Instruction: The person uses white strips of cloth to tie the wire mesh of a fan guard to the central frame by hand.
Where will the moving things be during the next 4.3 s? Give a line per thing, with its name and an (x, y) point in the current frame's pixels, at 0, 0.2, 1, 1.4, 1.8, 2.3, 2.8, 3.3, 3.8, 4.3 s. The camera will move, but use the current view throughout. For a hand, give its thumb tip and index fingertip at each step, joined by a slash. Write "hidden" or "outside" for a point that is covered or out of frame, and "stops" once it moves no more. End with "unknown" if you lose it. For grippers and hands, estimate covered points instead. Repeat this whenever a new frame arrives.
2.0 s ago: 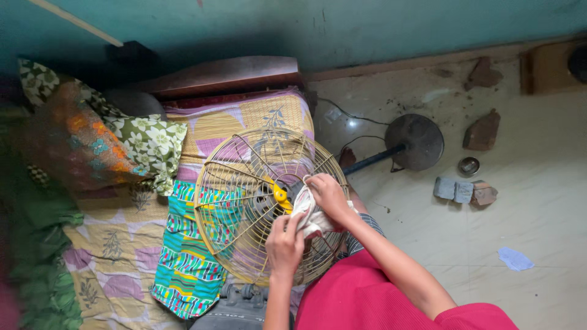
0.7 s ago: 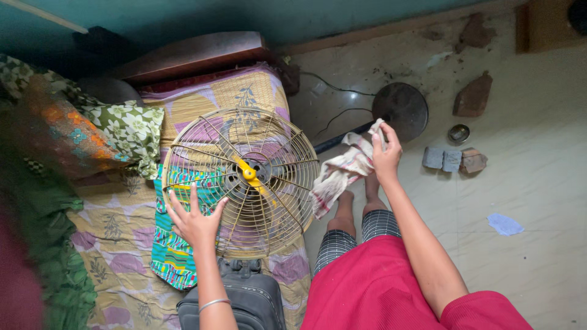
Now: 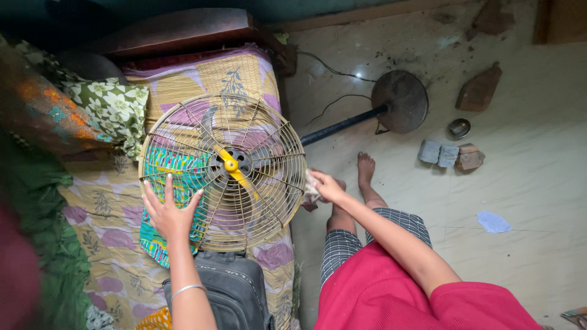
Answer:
white cloth rag: (312, 188) (310, 173) (310, 193) (314, 170) (305, 173) (309, 161) (328, 140) (302, 133) (315, 124) (313, 124)
pedestal fan with yellow wire guard: (223, 172) (226, 173) (224, 179) (222, 183) (221, 191) (220, 187) (221, 176) (220, 174) stops
left hand: (203, 194)/(171, 175) (205, 195)/(173, 177) (209, 194)/(177, 177) (210, 194)/(177, 179) (211, 197)/(179, 182) (211, 195)/(179, 182) (214, 192)/(182, 176) stops
right hand: (311, 182)/(307, 171) (302, 167)/(303, 152) (309, 186)/(299, 172) (297, 186)/(292, 159) (280, 167)/(258, 154) (303, 177)/(275, 163) (305, 155)/(283, 144) (301, 149)/(273, 150) (309, 145)/(280, 142) (293, 144)/(271, 135)

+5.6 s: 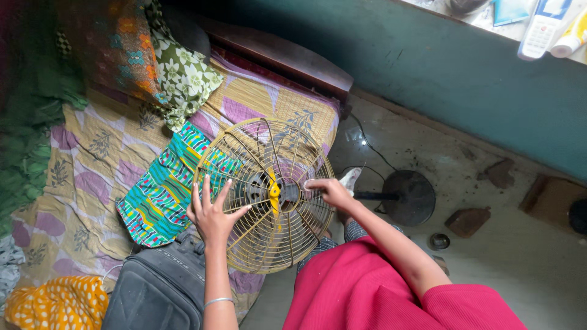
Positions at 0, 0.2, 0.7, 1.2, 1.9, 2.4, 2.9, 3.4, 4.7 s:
white cloth rag: (349, 182) (343, 186) (350, 196) (353, 200) (352, 194) (352, 195) (349, 194) (346, 180) (323, 233)
right hand: (323, 195)/(306, 187) (337, 194)/(324, 186) (345, 224)/(326, 201) (348, 227)/(331, 207) (344, 207)/(339, 203) (346, 211)/(335, 200) (345, 198)/(337, 185) (345, 177)/(336, 168) (308, 242)/(302, 211)

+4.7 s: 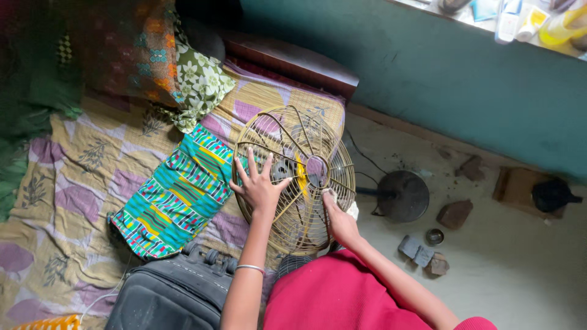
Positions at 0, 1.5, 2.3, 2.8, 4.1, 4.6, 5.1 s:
white cloth rag: (349, 211) (349, 225) (344, 223) (344, 226) (324, 235) (345, 219) (347, 203)
left hand: (291, 183)/(272, 158) (287, 177)/(267, 154) (282, 174)/(268, 152) (283, 174)/(269, 152) (275, 180)/(244, 148) (285, 190)/(270, 170) (334, 199)/(337, 189)
right hand: (336, 222)/(327, 193) (350, 245)/(333, 226) (318, 219)/(300, 209) (313, 216)/(298, 210) (293, 236)/(272, 213) (349, 210)/(342, 189) (356, 208)/(355, 192)

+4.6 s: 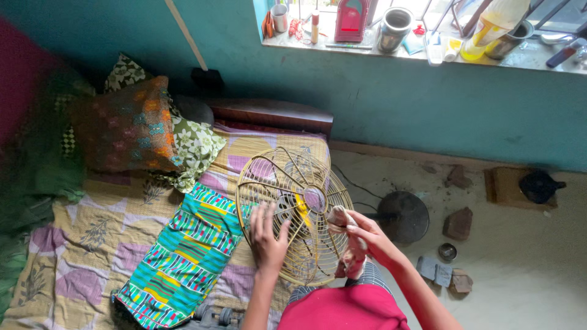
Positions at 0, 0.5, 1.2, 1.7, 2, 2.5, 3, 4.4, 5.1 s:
white cloth rag: (349, 240) (347, 222) (360, 204) (342, 221) (342, 224) (343, 230) (338, 229) (342, 212) (335, 220)
pedestal fan with yellow wire guard: (293, 214) (303, 212) (303, 212) (301, 215) (298, 212) (297, 206) (302, 203) (299, 215) (291, 211)
left hand: (288, 220)/(273, 203) (335, 219)/(336, 210) (352, 222)/(344, 212) (287, 269)/(268, 262) (303, 250)/(279, 232) (307, 249)/(283, 223) (307, 253)/(283, 223) (302, 255)/(249, 255) (292, 239)/(243, 238)
right hand: (351, 229)/(341, 212) (357, 227)/(353, 213) (371, 203)/(353, 190) (317, 218)/(307, 210) (317, 227)/(314, 230) (316, 236)/(313, 241) (313, 245)/(311, 251) (334, 199)/(324, 199) (307, 208)/(310, 207)

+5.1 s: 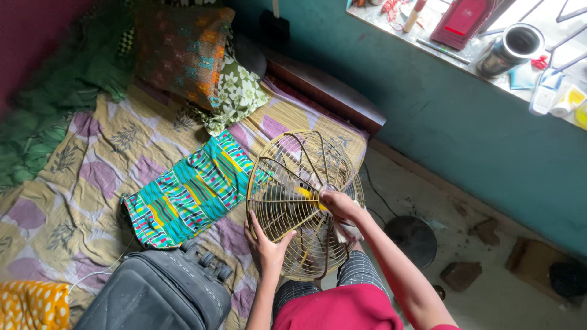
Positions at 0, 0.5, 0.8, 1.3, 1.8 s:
white cloth rag: (345, 225) (356, 219) stops
left hand: (295, 231)/(249, 211) (294, 231)/(249, 209) (294, 230)/(249, 209) (309, 219)/(295, 181) (310, 213)/(294, 178)
right hand: (322, 202)/(325, 202) (320, 203)/(321, 202) (318, 203)/(317, 202) (317, 202)/(309, 194) (315, 203)/(316, 202)

